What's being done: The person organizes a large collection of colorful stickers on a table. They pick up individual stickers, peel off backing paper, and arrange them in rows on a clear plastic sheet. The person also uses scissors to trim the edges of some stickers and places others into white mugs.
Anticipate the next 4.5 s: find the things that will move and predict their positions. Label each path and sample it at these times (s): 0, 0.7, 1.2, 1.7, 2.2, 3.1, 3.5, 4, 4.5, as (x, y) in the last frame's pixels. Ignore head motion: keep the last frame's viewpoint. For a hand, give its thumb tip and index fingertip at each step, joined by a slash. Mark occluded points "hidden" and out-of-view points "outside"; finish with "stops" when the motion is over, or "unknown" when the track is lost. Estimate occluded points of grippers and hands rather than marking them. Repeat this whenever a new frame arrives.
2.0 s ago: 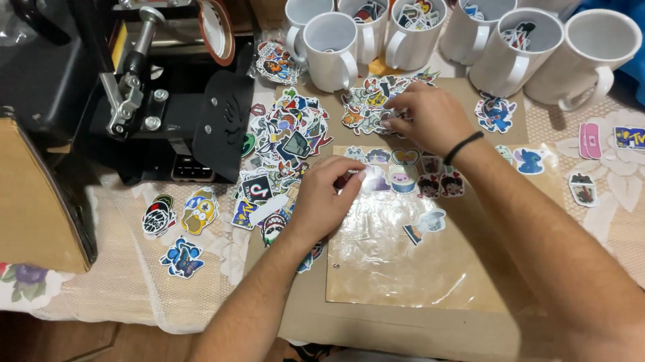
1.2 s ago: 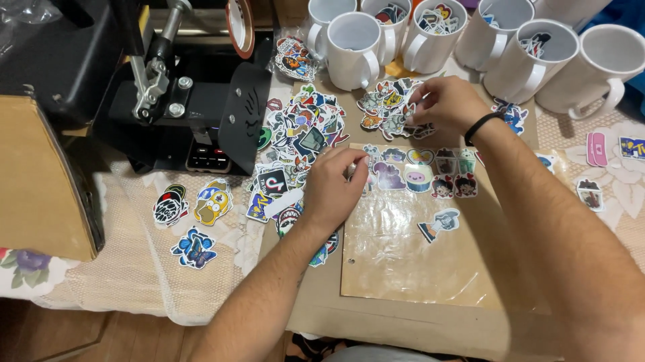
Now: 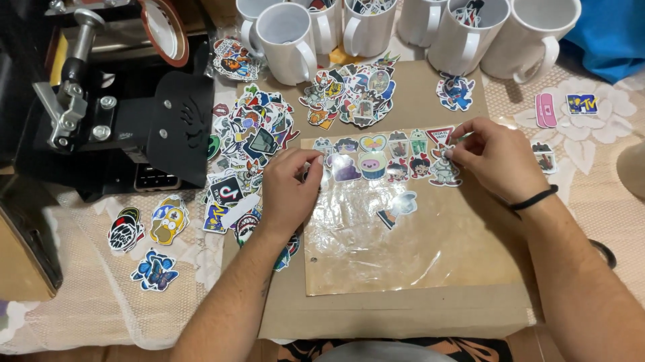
gray clown sticker: hidden hidden hidden hidden hidden (338, 128) (314, 135) (324, 155) (323, 156)
gray and yellow sticker: hidden hidden hidden hidden hidden hidden (369, 143) (366, 153) (355, 166)
left hand: (319, 160)/(323, 157) (318, 158)/(324, 154) (288, 144)/(295, 140) (292, 146)/(297, 145) (284, 143)/(289, 139) (329, 157)/(296, 122) (313, 151)/(310, 145) (337, 165)/(330, 148) (341, 162)/(329, 150)
right hand: (450, 152)/(454, 144) (463, 154)/(466, 147) unknown

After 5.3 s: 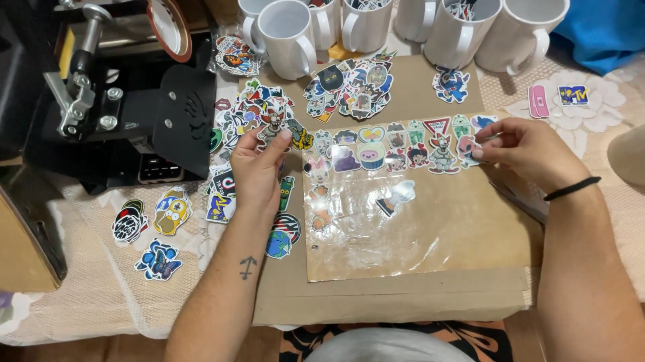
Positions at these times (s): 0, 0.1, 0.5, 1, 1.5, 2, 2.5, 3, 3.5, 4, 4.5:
gray clown sticker: (272, 126) (271, 123) (274, 126) (276, 127) (277, 128) (277, 127) (280, 131) (343, 167) (331, 153) (319, 148) (260, 167)
pink cartoon character sticker: (467, 150) (467, 149) (499, 138) (478, 170) (497, 114) (469, 149) stops
gray and yellow sticker: (300, 137) (299, 136) (300, 139) (302, 140) (303, 142) (303, 141) (306, 143) (368, 181) (502, 148) (498, 149) (491, 152)
left hand: (288, 134)/(267, 126) (286, 134)/(269, 127) (289, 135)/(271, 128) (291, 137)/(272, 128) (293, 138)/(277, 128) (292, 137)/(278, 127) (296, 139)/(281, 130) (363, 179)/(349, 162) (336, 161)/(339, 150) (312, 153)/(309, 159) (267, 174)/(260, 155)
right hand: (476, 154)/(478, 142) (475, 153)/(474, 138) (509, 146)/(508, 154) (488, 177)/(489, 178) (504, 115)/(518, 118) (477, 150)/(484, 144) (472, 153)/(484, 151) (374, 186)/(371, 174) (514, 146)/(516, 144) (507, 149)/(515, 132) (315, 228)/(311, 189)

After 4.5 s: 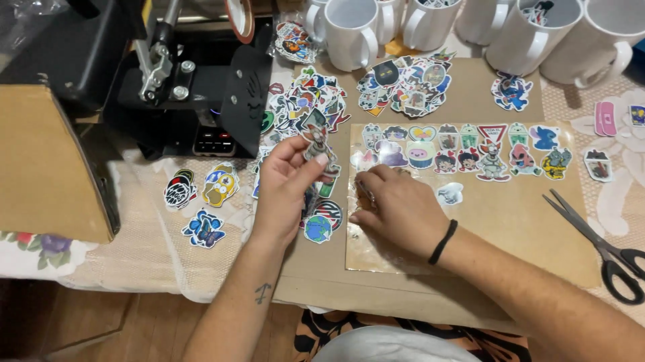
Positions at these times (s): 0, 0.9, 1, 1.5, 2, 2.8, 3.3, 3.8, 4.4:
gray clown sticker: (319, 150) (347, 196) (330, 189) (330, 211) (356, 220) (348, 202) (351, 202) stops
orange Garfield sticker: hidden (364, 210) (347, 194) (366, 196) (369, 257) (366, 259) (372, 261) stops
orange Garfield sticker: hidden (394, 208) (407, 207) (407, 199) (404, 250) (413, 250) (418, 250) (424, 251) (409, 261)
left hand: (326, 157)/(319, 138) (351, 207)/(352, 202) (332, 193)/(336, 190) (349, 200)/(346, 188) (361, 279)/(359, 229) (361, 251)/(356, 206) (363, 251)/(357, 207) stops
right hand: (358, 216)/(358, 179) (398, 194)/(391, 180) (406, 185)/(396, 161) (384, 202)/(380, 209) (383, 260)/(393, 270) (381, 260)/(395, 268) (412, 243)/(399, 229) (434, 255)/(435, 239) (418, 269)/(425, 268)

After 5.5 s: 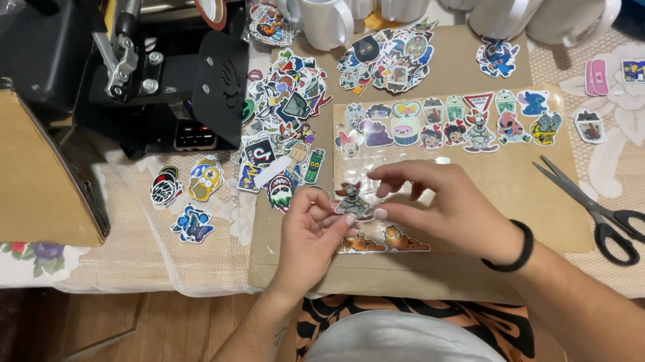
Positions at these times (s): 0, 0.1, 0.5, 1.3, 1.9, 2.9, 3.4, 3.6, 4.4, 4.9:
gray clown sticker: (353, 202) (361, 203) (363, 188) (351, 181) stops
dark-haired woman sticker: (424, 172) (424, 172) (424, 172) (424, 172) (424, 172) (432, 173) (433, 177) (425, 180) (437, 226) (437, 226)
left hand: (351, 217)/(331, 211) (360, 220)/(339, 213) (330, 218)/(326, 204) (353, 234)/(337, 192) (354, 235)/(339, 193) (330, 227)/(320, 210) (328, 226)/(318, 210) (332, 243)/(331, 233) (413, 283)/(402, 258) (399, 276)/(392, 258)
right hand: (380, 212)/(370, 178) (368, 202)/(368, 193) (372, 185)/(368, 163) (356, 180)/(363, 157) (400, 131)/(414, 107) (432, 181)/(434, 164) (441, 184)/(447, 171) (435, 183)/(437, 178) (441, 219)/(430, 203) (441, 221)/(429, 202)

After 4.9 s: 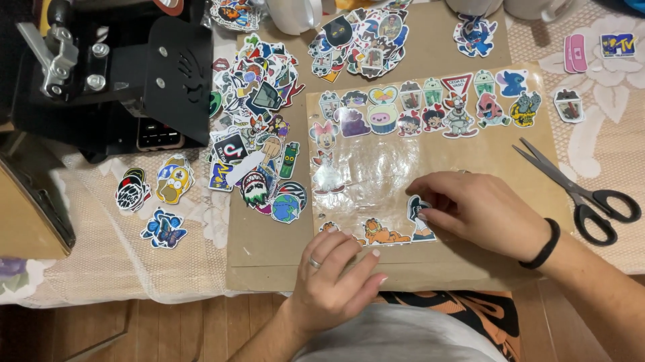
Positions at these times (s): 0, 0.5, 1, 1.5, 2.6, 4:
middle finger sticker: (271, 148) (271, 148) (271, 148) (271, 148) (270, 136) (443, 227)
left hand: (383, 274)/(375, 255) (233, 206)/(235, 197) (251, 205)/(255, 185) (249, 187)/(249, 170) (264, 183)/(241, 156) (287, 136)/(287, 123)
right hand: (425, 212)/(412, 193) (414, 194)/(405, 161) (378, 191)/(368, 176) (306, 153)/(300, 136) (269, 130)/(265, 123) (447, 226)/(461, 238)

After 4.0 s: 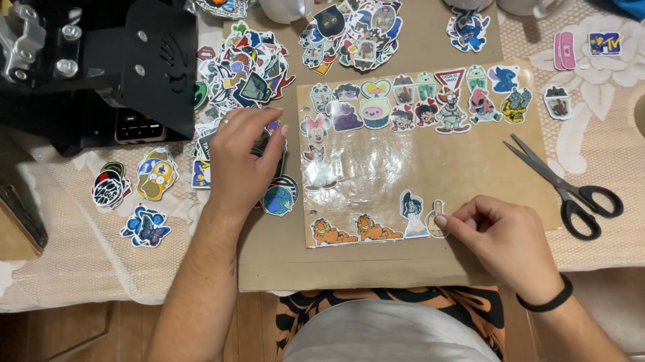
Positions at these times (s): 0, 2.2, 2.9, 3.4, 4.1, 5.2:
dark gray keycap sticker: hidden (306, 81) (474, 219) (468, 219) (466, 225) (466, 225)
left hand: (281, 126)/(281, 113) (294, 86)/(294, 80) (301, 118)/(308, 119) (287, 116)/(293, 118) (202, 80)/(206, 80) (241, 144)/(219, 85)
right hand: (442, 219)/(455, 231) (531, 157)/(546, 130) (484, 212)/(465, 180) (476, 216)/(463, 167) (446, 191)/(443, 172) (239, 113)/(245, 109)

